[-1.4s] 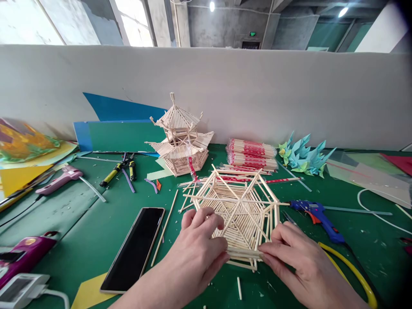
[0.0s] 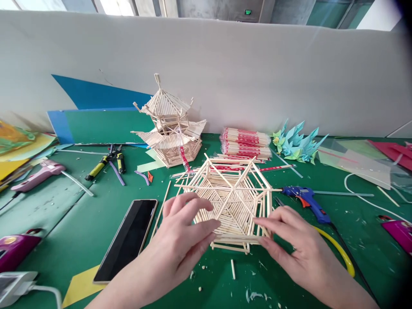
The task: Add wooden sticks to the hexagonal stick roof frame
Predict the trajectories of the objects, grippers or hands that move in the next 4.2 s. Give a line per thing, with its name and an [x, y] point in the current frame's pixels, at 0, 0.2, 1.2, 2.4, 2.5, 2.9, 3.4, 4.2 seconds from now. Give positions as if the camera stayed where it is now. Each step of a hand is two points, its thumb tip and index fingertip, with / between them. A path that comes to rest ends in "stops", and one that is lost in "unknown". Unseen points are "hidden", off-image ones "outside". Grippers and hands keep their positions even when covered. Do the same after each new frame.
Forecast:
short wooden stick: hidden hidden hidden [174, 213] [175, 212] [171, 212] [224, 235] [220, 221]
left hand: [204, 228]/[218, 231] [179, 220]/[191, 215] [168, 216]/[193, 206] [176, 215]/[174, 209] [179, 215]/[177, 208] [164, 217]/[168, 220] [215, 275]/[230, 271] [205, 244]/[211, 229]
right hand: [264, 236]/[255, 224] [287, 227]/[283, 202] [289, 213]/[266, 203] [298, 194]/[300, 185] [295, 193]/[298, 184] [295, 193]/[298, 182] [243, 266]/[225, 259] [237, 234]/[229, 236]

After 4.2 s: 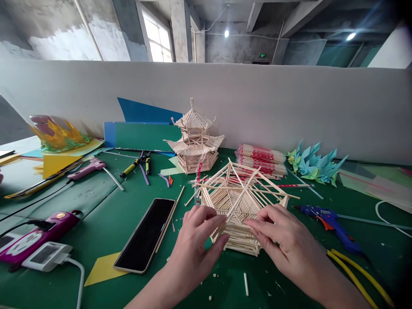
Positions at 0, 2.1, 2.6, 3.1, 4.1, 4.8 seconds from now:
short wooden stick: [236, 223] hidden [197, 247] [210, 252] stops
long wooden stick: [171, 218] [171, 218] [171, 218] [171, 218] [183, 218] [181, 214]

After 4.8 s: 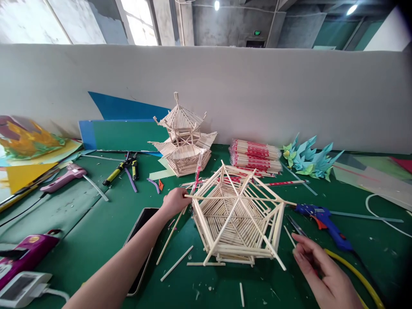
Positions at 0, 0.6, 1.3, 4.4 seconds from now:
long wooden stick: [172, 230] [172, 226] [162, 219] [297, 275]
left hand: [193, 196]/[190, 192] [175, 187]/[180, 189] [161, 193]/[165, 191] unknown
right hand: [297, 254]/[293, 239] [291, 196]/[288, 191] [258, 187]/[256, 182] [320, 292]/[307, 274]

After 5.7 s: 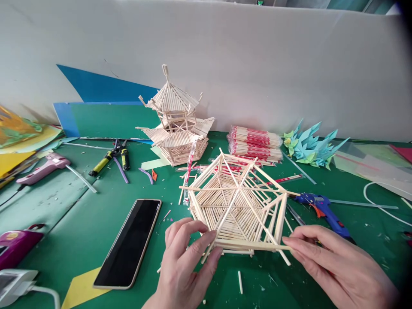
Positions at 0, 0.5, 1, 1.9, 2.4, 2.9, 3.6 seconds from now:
left hand: [209, 242]/[217, 237] [208, 243]/[218, 238] [209, 243]/[219, 238] [268, 242]/[268, 249] [272, 244]/[272, 246] [276, 247]/[275, 247] [273, 245]/[273, 246]
right hand: [299, 259]/[284, 247] [303, 258]/[285, 246] [303, 256]/[285, 244] [300, 249]/[286, 247] [301, 247]/[287, 248] stops

